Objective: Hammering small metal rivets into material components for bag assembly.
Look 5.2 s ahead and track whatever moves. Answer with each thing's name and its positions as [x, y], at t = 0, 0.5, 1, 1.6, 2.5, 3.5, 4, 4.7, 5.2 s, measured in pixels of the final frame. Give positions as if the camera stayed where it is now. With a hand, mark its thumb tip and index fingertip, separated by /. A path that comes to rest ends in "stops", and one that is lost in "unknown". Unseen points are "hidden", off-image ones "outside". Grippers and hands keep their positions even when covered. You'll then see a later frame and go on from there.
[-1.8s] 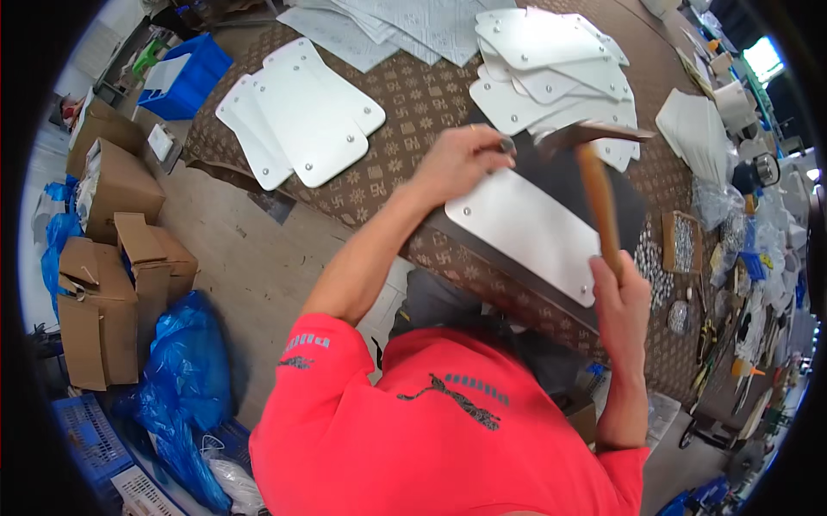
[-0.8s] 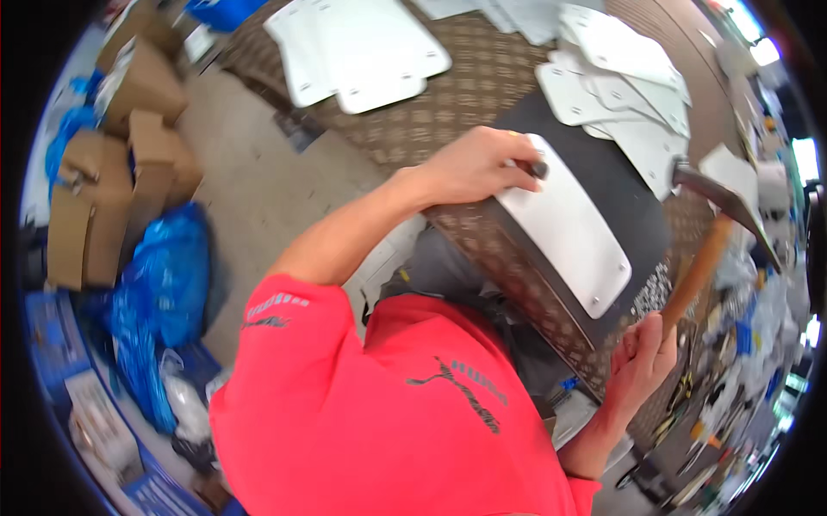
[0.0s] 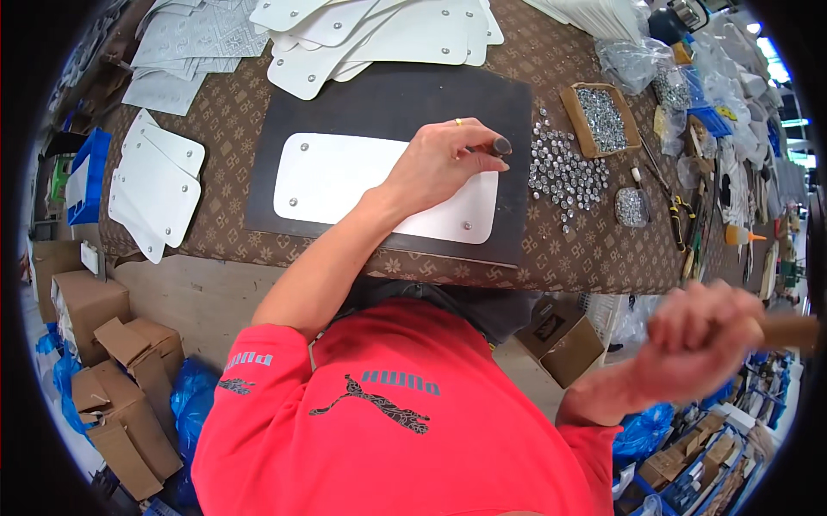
wooden-handled hammer: [788, 332] [694, 248] hidden [599, 195] [595, 185] [599, 187] [593, 192] [540, 153] [803, 188]
metal rivet punch: [499, 147] [490, 158] [493, 207] [385, 148] hidden hidden hidden [291, 122] [316, 118]
white riveted panel: [375, 183] [375, 183] [375, 183] [388, 186] outside stops
white riveted panel: [162, 193] [162, 193] [162, 193] [162, 193] [162, 193] [158, 177] [364, 178] [388, 180] [388, 180]
left hand: [499, 164]/[500, 149] [491, 180]/[501, 165] [480, 216]/[497, 209] [390, 185]/[385, 140] [188, 135]/[166, 125] [176, 240]/[176, 206] [441, 227]/[446, 207] [305, 129]/[304, 116] [325, 136]/[322, 123]
right hand: [750, 324]/[721, 320] [621, 296]/[615, 303] [710, 436]/[691, 434] [558, 242]/[555, 258] [564, 217]/[559, 235] [571, 215]/[566, 234] [563, 223]/[560, 240] [518, 209]/[518, 232] [631, 146]/[603, 190]

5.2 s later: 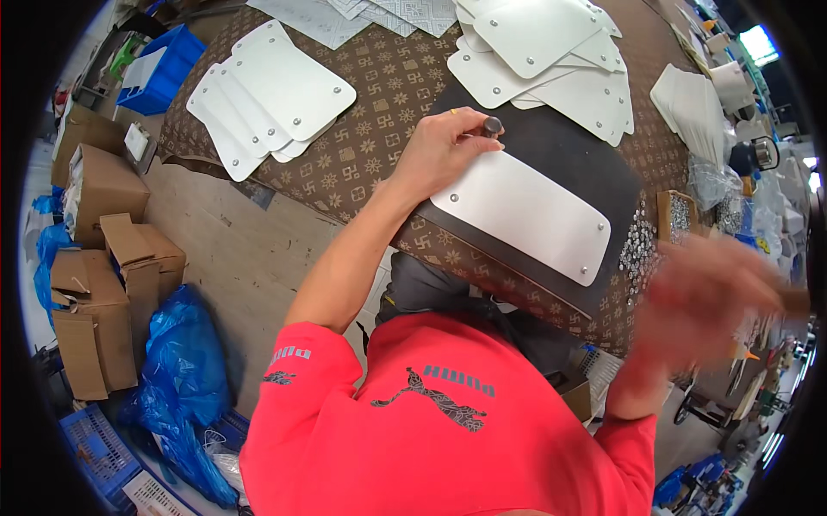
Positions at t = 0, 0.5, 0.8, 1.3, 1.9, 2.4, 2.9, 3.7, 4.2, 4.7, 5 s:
wooden-handled hammer: [791, 302] [614, 200] [790, 306] [739, 265] [760, 413] [705, 312] hidden [663, 284] [647, 272] [639, 274] [640, 278]
metal rivet punch: [492, 128] [460, 159] [470, 173] [518, 167] [620, 213] [619, 214] [608, 257] [530, 181] hidden hidden hidden
white riveted panel: [523, 214] [523, 214] [523, 214] [523, 214] [523, 214] [523, 214] [523, 214] [538, 214] [579, 44] [552, 23] [554, 5]
left hand: [496, 147]/[493, 134] [470, 175]/[472, 164] [469, 191]/[474, 177] [524, 186]/[532, 172] [614, 224]/[620, 216] [617, 230]/[623, 222] [600, 268]/[608, 262] [531, 214]/[526, 179] [569, 53]/[567, 7] [528, 97]/[557, 67] [553, 67]/[568, 45]
right hand: [730, 265]/[712, 282] [588, 265]/[585, 284] [721, 308]/[709, 313] [665, 305]/[648, 311] [734, 406]/[719, 399] [667, 338]/[653, 355] [728, 437]/[705, 444] [632, 303]/[623, 319] [616, 294]/[612, 306] [608, 296]/[601, 309] [607, 298]/[602, 309]

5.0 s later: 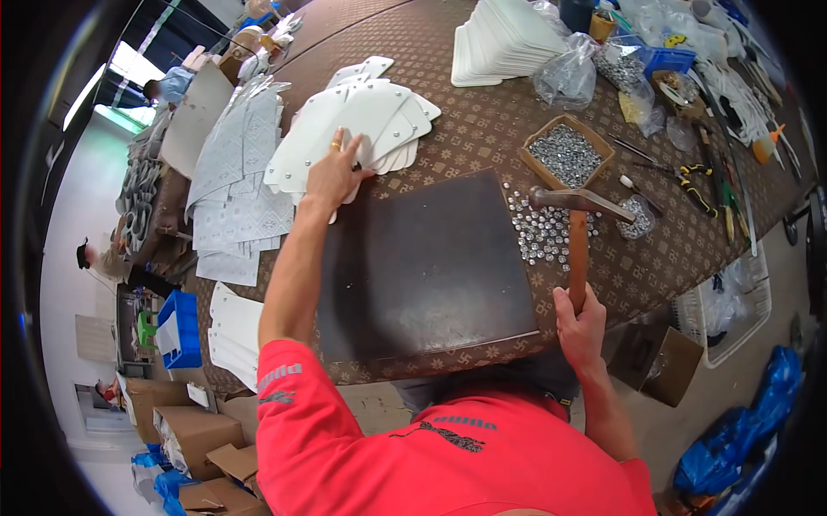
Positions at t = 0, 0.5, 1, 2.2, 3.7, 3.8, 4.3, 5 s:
wooden-handled hammer: [578, 243] [581, 236] [589, 234] [593, 231] [571, 245] [553, 252] [367, 302] [419, 265]
metal rivet punch: hidden hidden hidden hidden [326, 300] [330, 295] [337, 265] [328, 309]
white riveted panel: [239, 319] [239, 319] [239, 319] [251, 319] [402, 293] stops
left hand: [367, 167]/[359, 141] [350, 466]/[385, 465] outside [274, 343]/[260, 332] [337, 305]/[331, 293] [342, 299]/[336, 287] [347, 277]/[345, 267] [339, 314]/[339, 304]
right hand: [559, 291]/[564, 303] [557, 287]/[563, 295] [566, 281]/[573, 294] [576, 266]/[587, 285] [555, 291]/[561, 302] [538, 303]/[543, 312] [415, 295]/[411, 297] [450, 320]/[464, 335]

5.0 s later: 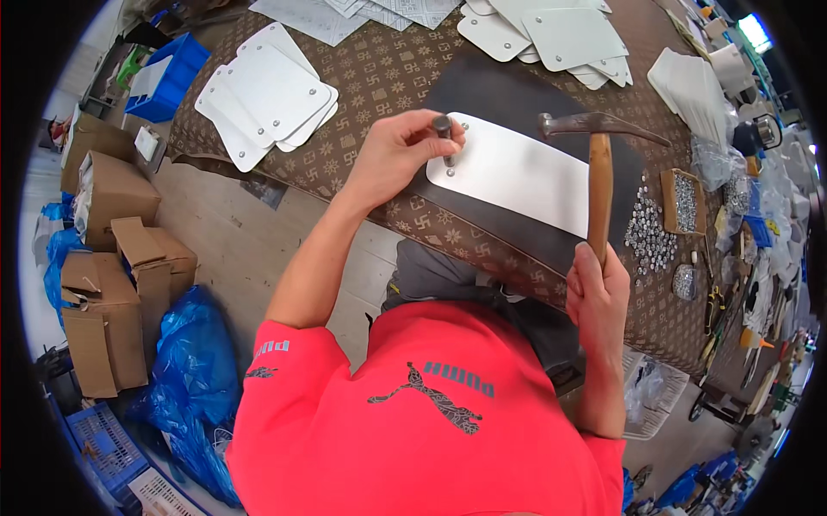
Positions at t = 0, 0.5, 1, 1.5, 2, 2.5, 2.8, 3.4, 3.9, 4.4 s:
wooden-handled hammer: [600, 178] hidden [641, 180] [705, 274] [746, 284] [730, 281] hidden [676, 280] [662, 253] [661, 255]
metal rivet punch: [443, 132] [447, 150] [461, 143] [612, 159] [613, 168] [612, 206] [607, 216] [529, 119] [451, 118] outside
white riveted panel: [517, 172] [517, 172] [517, 172] [517, 172] [517, 172] [517, 172] [517, 172] [517, 172] [510, 176] [571, 9]
left hand: [453, 146]/[460, 137] [452, 166]/[456, 157] [468, 159]/[470, 149] [613, 170]/[618, 164] [611, 184]/[610, 177] [612, 218]/[615, 215] [599, 227]/[603, 222] [536, 142]/[540, 131] [446, 147]/[451, 113] [506, 8]/outside

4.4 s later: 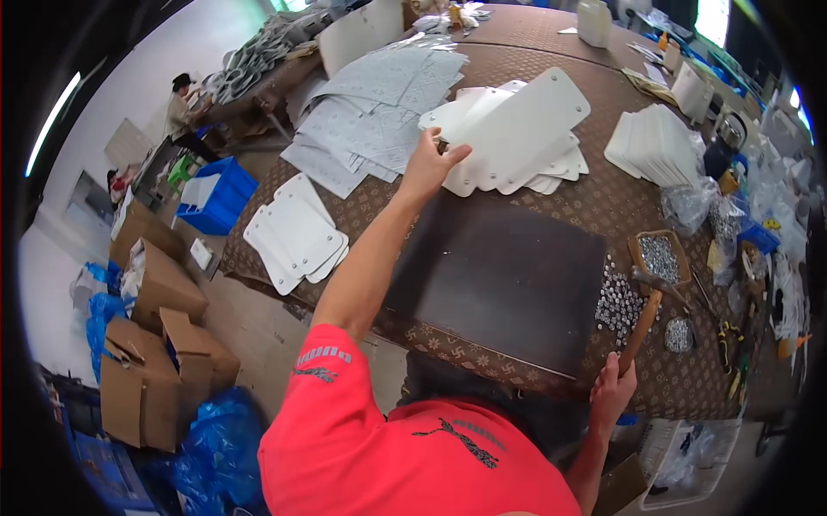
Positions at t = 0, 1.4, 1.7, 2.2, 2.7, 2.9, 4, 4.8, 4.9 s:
wooden-handled hammer: [643, 320] [654, 326] [652, 326] [653, 323] [651, 323] [651, 324] [649, 323] [482, 249] [508, 252]
metal rivet punch: [442, 146] [389, 271] [388, 270] [358, 272] [322, 270] [323, 269] [414, 232] [454, 232] [454, 229]
white riveted panel: [514, 129] [518, 150] stops
white riveted panel: [302, 232] [302, 232] [302, 232] [302, 232] [312, 226] [313, 223] [491, 291] stops
left hand: [463, 148]/[451, 143] [389, 275]/[389, 263] [388, 274]/[388, 263] [362, 264]/[352, 250] [335, 267]/[311, 251] [331, 267]/[314, 251] [429, 243]/[431, 232] [457, 247]/[456, 237] [453, 246]/[453, 238]
right hand: [616, 354]/[613, 366] [623, 353]/[618, 364] [622, 353]/[617, 365] [622, 351]/[618, 364] [624, 353]/[620, 365] [622, 355]/[618, 363] [615, 354]/[613, 366] [507, 293]/[517, 303] [511, 312]/[521, 323]

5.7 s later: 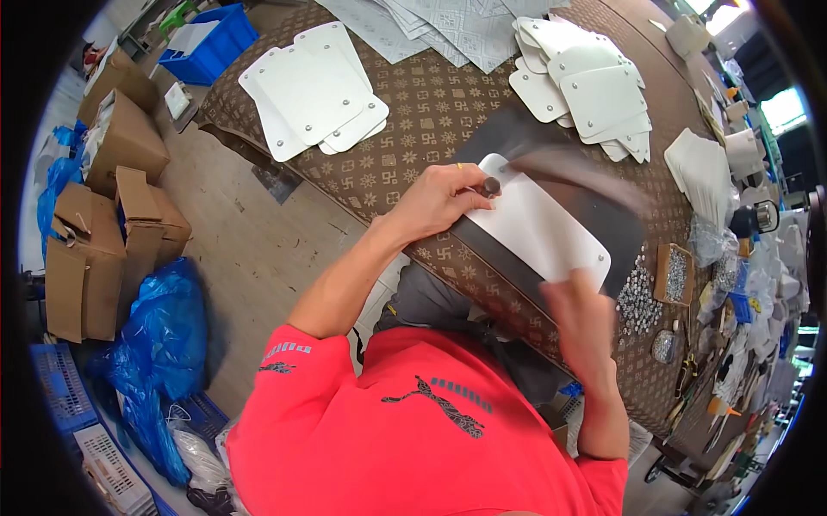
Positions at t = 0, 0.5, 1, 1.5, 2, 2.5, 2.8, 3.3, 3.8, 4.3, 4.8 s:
wooden-handled hammer: [569, 213] [682, 317] [744, 439] [674, 349] [642, 351] [654, 321] stops
metal rivet punch: [490, 187] [608, 220] [614, 244] [603, 273] [605, 283] [497, 167] [515, 71] [345, 87] [296, 145] [281, 118] [576, 283]
white riveted panel: [536, 226] [536, 226] [536, 226] [536, 226] [536, 226] [524, 227] [581, 124] [584, 72] stops
white riveted panel: [314, 94] [314, 94] [314, 94] [314, 94] [314, 94] [314, 94] [314, 94] [314, 94] [301, 97] [296, 78] [531, 229]
left hand: [482, 202]/[488, 193] [605, 235]/[611, 230] [607, 254]/[612, 247] [601, 284]/[606, 277] [593, 294]/[599, 285] [486, 191]/[502, 157] [528, 97]/[517, 86] [360, 99]/[344, 70] [308, 155]/[303, 112] [286, 125]/[296, 99] [564, 285]/[573, 276]
right hand: [555, 282]/[562, 293] [648, 354]/[623, 364] [705, 382]/[683, 386] [640, 383]/[623, 395] [605, 386]/[595, 400] [627, 343]/[610, 356] stops

